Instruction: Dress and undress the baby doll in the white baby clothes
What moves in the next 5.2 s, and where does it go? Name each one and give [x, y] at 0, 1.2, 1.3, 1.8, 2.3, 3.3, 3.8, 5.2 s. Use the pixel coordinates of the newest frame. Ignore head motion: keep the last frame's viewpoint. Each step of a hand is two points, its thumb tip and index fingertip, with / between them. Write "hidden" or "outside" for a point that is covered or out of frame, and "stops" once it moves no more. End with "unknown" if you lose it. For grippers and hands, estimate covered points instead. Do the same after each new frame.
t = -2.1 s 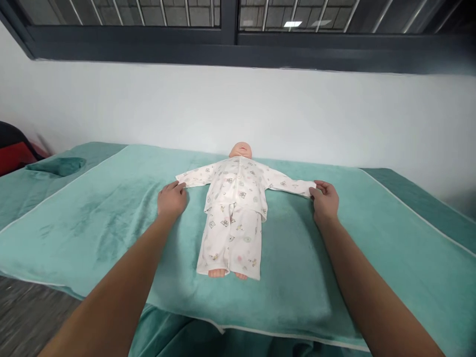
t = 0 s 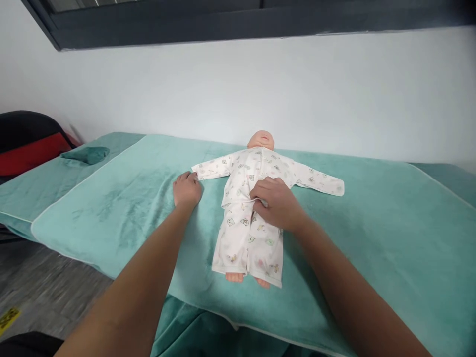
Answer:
white printed baby pants: [250, 246] [250, 231] [251, 236] [250, 237] [254, 242] [254, 242] stops
right hand: [259, 202]/[256, 206] [246, 277]/[243, 285] [246, 286]/[243, 292] [248, 294]/[245, 294] [287, 297]/[286, 296] [281, 285]/[272, 281] [275, 288]/[268, 281] [256, 200]/[252, 205]

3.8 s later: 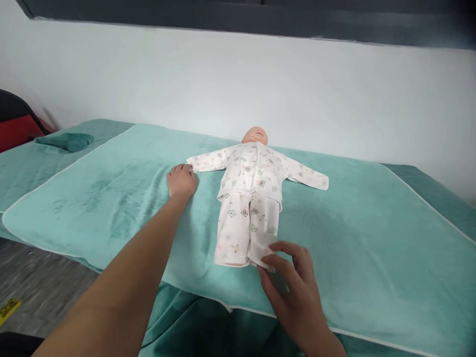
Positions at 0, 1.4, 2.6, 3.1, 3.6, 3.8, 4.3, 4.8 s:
right hand: [269, 268]/[263, 261] [251, 191]/[247, 196] [225, 194]/[226, 198] [223, 192]/[224, 199] [281, 196]/[281, 202] [292, 181]/[291, 185] [322, 178]/[325, 178] [320, 177]/[324, 169]

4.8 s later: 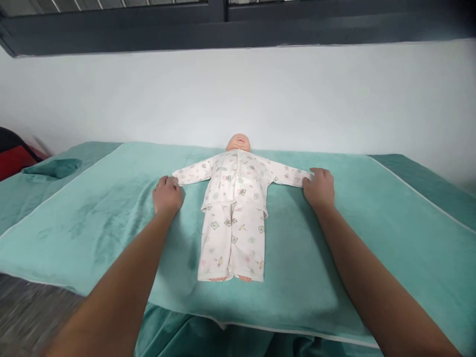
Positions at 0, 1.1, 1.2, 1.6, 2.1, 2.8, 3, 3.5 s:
right hand: [306, 178]/[309, 169] [283, 180]/[289, 173] [283, 180]/[288, 173] [282, 180]/[289, 173] [262, 160]/[260, 157] unknown

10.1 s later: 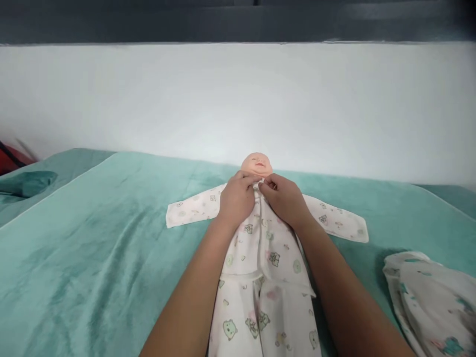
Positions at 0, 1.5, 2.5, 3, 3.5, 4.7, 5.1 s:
white printed baby shirt: [262, 228] [267, 235] [265, 237] [264, 237] [264, 238] [264, 243] [263, 243]
left hand: [248, 187]/[263, 181] [263, 199]/[270, 200] [262, 200]/[263, 200] [259, 197]/[263, 200] [264, 198]/[263, 197] [273, 227]/[269, 228] [276, 227]/[269, 229]
right hand: [262, 185]/[267, 194] [271, 199]/[271, 198] [265, 197]/[267, 196] [266, 196]/[269, 197] [264, 195]/[266, 195] [269, 226]/[278, 222] [268, 218]/[271, 221]

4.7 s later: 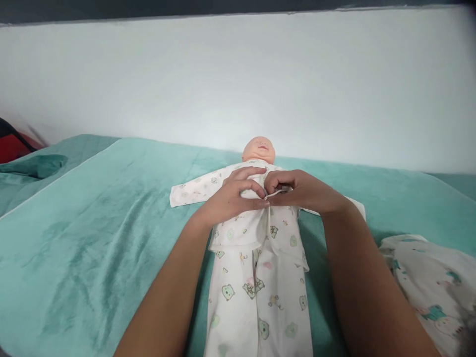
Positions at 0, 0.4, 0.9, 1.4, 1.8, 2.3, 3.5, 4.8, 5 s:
white printed baby shirt: [259, 216] [259, 217] [253, 216] [252, 220] [286, 214] [288, 215] [307, 215] [318, 217] [306, 218]
left hand: [269, 203]/[265, 205] [272, 204]/[265, 206] [268, 190]/[259, 201] [243, 187]/[250, 174] [195, 181]/[206, 168] [214, 178]/[221, 170] [215, 177]/[221, 171] [219, 173]/[222, 169] [221, 171]/[219, 167]
right hand: [265, 202]/[274, 200] [264, 194]/[268, 199] [274, 177]/[283, 191] [277, 161]/[285, 184] [290, 159]/[292, 180] [284, 162]/[288, 184] [315, 184]/[304, 181] unknown

